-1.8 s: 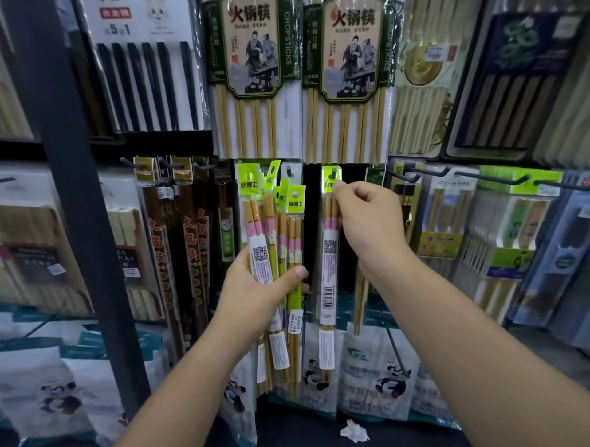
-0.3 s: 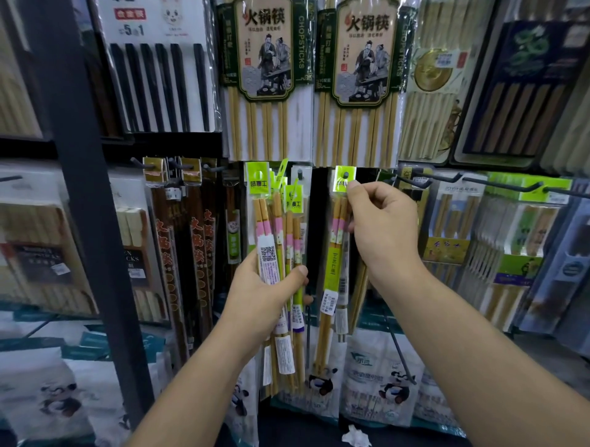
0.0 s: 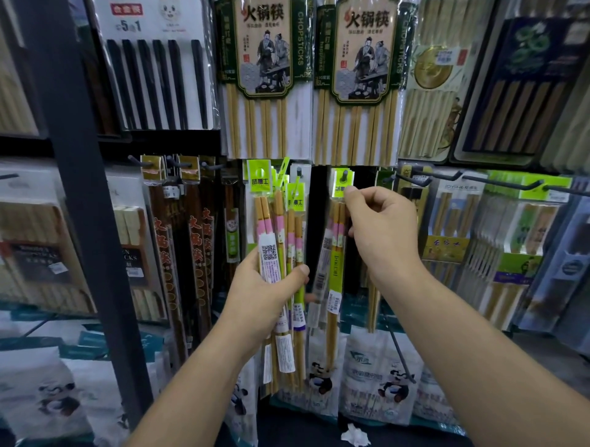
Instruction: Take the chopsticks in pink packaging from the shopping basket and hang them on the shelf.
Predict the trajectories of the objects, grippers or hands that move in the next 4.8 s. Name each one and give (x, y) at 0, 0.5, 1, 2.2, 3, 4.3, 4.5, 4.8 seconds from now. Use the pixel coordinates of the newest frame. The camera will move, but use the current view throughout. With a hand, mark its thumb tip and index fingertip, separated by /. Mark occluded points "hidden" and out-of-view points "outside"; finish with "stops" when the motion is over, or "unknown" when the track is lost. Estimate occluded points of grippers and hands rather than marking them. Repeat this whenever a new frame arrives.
pink chopstick pack: (299, 286) (308, 281) (334, 270) (333, 268) hidden hidden hidden hidden
pink chopstick pack: hidden hidden hidden (312, 286) (336, 275) (336, 274) hidden hidden
left hand: (306, 265)/(299, 252) (318, 267)/(310, 249) (302, 260)/(295, 257) (323, 275)/(316, 257) (316, 274)/(307, 262) (305, 267)/(298, 265) (303, 265)/(296, 267) (305, 258)/(300, 270)
right hand: (350, 186)/(342, 207) (314, 212)/(307, 219) (349, 181)/(335, 200) (321, 215)/(314, 224) (352, 199)/(350, 220) (354, 183)/(345, 196) (353, 183)/(346, 199) (352, 183)/(345, 204)

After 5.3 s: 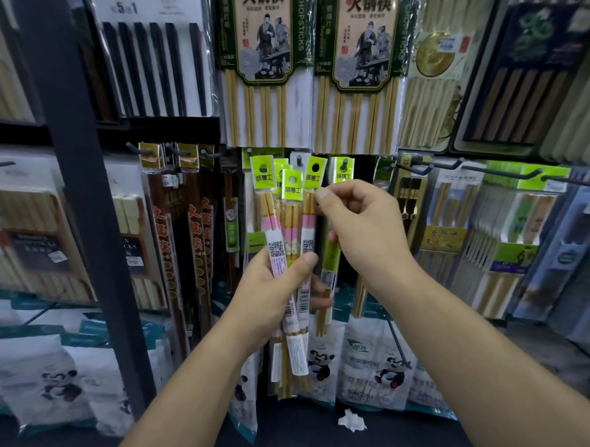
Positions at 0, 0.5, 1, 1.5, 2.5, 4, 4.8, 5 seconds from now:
bunch of pink chopstick packs: (289, 272) (284, 273) (275, 271) (286, 269) (279, 268) (287, 267) stops
pink chopstick pack: (306, 263) (323, 260) (335, 259) (337, 260) hidden hidden hidden hidden
pink chopstick pack: hidden hidden hidden (308, 276) (338, 253) hidden hidden hidden
pink chopstick pack: hidden hidden hidden hidden (288, 275) (344, 260) (343, 267) (335, 251)
left hand: (312, 256)/(311, 255) (311, 246)/(312, 248) (297, 243)/(300, 252) (316, 251)/(314, 250) (297, 246)/(297, 257) (304, 247)/(317, 249) stops
right hand: (322, 189)/(321, 198) (344, 173)/(338, 190) (354, 173)/(352, 200) (312, 199)/(308, 211) (353, 176)/(358, 190) (349, 172)/(350, 197) stops

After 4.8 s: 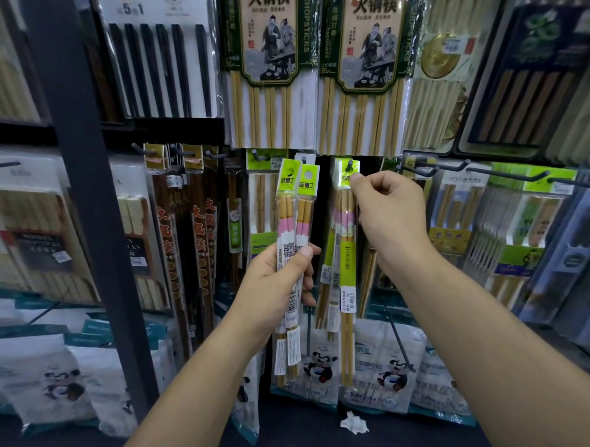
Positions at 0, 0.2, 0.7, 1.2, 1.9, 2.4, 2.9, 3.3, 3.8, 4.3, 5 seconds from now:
pink chopstick pack: (348, 269) (339, 252) (334, 250) (334, 250) (334, 250) hidden hidden hidden hidden hidden hidden
pink chopstick pack: (301, 263) (301, 263) (300, 264) (320, 259) (345, 255) (338, 254) hidden hidden hidden hidden hidden
pink chopstick pack: hidden hidden hidden hidden (294, 273) (311, 263) (341, 258) (341, 258) (338, 254) hidden hidden
pink chopstick pack: hidden hidden hidden hidden (282, 273) (298, 271) (289, 274) (292, 275) (306, 272) (334, 261) (340, 256)
left hand: (309, 249)/(321, 251) (310, 249)/(321, 250) (309, 248)/(322, 249) (312, 248)/(325, 248) (296, 243)/(306, 248) (315, 246)/(328, 244) (300, 245)/(323, 244) (302, 240)/(325, 239) (312, 244)/(330, 233) (333, 254)/(336, 233) (345, 218)/(353, 195)
right hand: (356, 173)/(355, 198) (352, 175)/(351, 198) (346, 183)/(344, 198) (347, 178)/(339, 197) (356, 178)/(353, 199) (334, 183)/(326, 202) (358, 168)/(355, 196) (356, 174)/(352, 199) (336, 186)/(328, 198) (359, 166)/(350, 191) (342, 226)/(352, 198)

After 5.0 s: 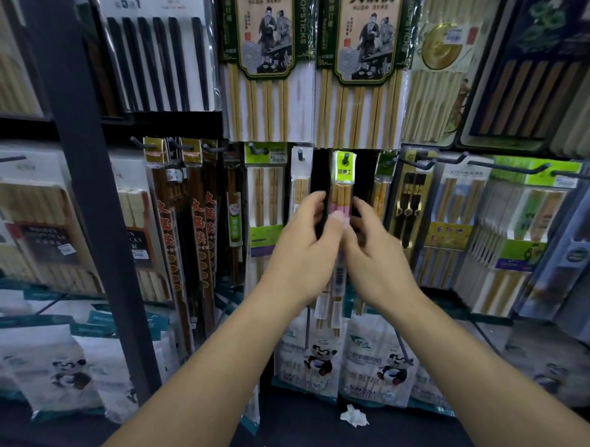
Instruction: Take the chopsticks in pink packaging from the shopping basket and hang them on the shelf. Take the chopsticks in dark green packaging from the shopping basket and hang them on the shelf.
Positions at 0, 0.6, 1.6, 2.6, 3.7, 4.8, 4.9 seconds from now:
left hand: (340, 211)/(349, 187) (337, 185)/(332, 178) outside outside outside outside outside
right hand: (338, 219)/(349, 192) (346, 198)/(337, 185) outside outside outside outside outside

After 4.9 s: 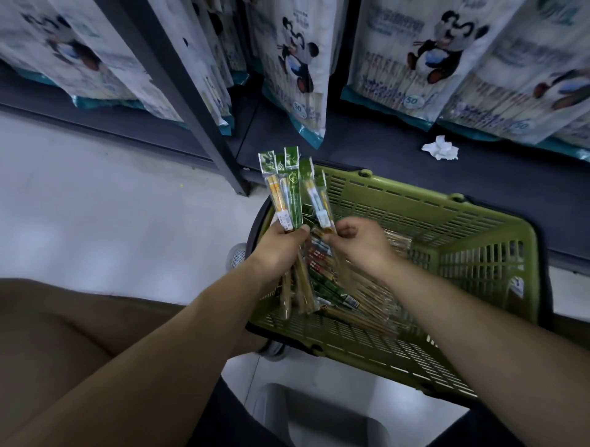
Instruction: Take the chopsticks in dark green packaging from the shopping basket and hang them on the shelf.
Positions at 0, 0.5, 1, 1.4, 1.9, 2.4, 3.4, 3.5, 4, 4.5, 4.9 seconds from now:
bunch of dark green chopstick packs: (291, 230) (290, 232) (286, 229) (293, 228) (352, 196) (483, 15) hidden hidden hidden hidden hidden
left hand: (306, 225)/(309, 225) (300, 218)/(294, 210) (297, 212)/(290, 208) (308, 211)/(305, 209) (364, 193)/(375, 179) (548, 14)/outside unknown
right hand: (321, 237)/(326, 234) (310, 241)/(313, 228) (342, 269)/(348, 258) (345, 247)/(350, 248) (374, 201)/(381, 183) outside unknown

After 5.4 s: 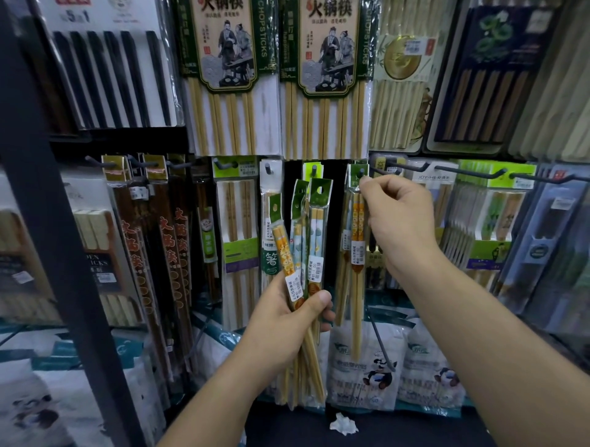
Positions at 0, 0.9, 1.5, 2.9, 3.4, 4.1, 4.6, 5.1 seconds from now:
bunch of dark green chopstick packs: (303, 293) (299, 294) (295, 295) (300, 290) (300, 277) (306, 283) (304, 288) (301, 289)
dark green chopstick pack: (314, 286) (325, 282) (354, 265) (347, 255) hidden hidden hidden hidden
dark green chopstick pack: hidden hidden (310, 297) (320, 290) (349, 260) (350, 257) (350, 257) hidden
dark green chopstick pack: hidden hidden hidden hidden (313, 273) (320, 278) (330, 274) (355, 277)
left hand: (323, 292)/(316, 281) (326, 287)/(324, 284) (310, 278)/(318, 285) (320, 272)/(327, 280) (317, 264)/(327, 268) (326, 262)/(332, 272) (322, 262)/(331, 266) (317, 259)/(320, 276)
right hand: (363, 178)/(358, 202) (342, 195)/(336, 204) (366, 173)/(357, 190) (351, 198)/(339, 211) (371, 173)/(360, 195) (369, 183)/(353, 200) (355, 186)/(344, 201) (369, 172)/(363, 200)

